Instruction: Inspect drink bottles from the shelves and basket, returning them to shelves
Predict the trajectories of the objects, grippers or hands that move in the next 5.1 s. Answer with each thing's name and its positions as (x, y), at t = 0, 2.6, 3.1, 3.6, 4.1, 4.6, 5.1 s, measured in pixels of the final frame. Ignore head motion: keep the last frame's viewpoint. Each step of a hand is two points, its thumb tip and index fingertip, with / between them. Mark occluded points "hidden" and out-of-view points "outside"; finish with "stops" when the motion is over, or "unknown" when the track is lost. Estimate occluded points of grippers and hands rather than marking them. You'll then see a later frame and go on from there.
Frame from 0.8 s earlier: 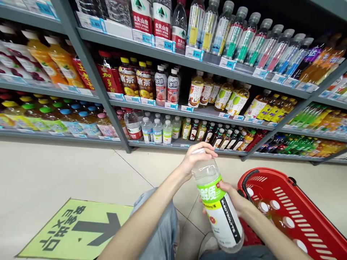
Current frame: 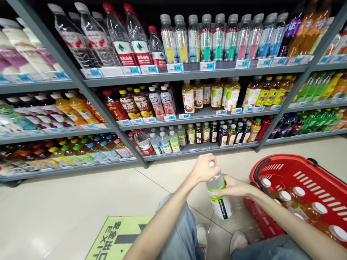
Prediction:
clear electrolyte drink bottle with green and white label: (219, 194) (186, 140) stops
left hand: (217, 167)/(215, 168) (189, 137)/(185, 131) (206, 158)/(202, 155) (228, 184)/(228, 182) (215, 182)/(214, 177) (221, 183)/(217, 176) (218, 186)/(214, 179)

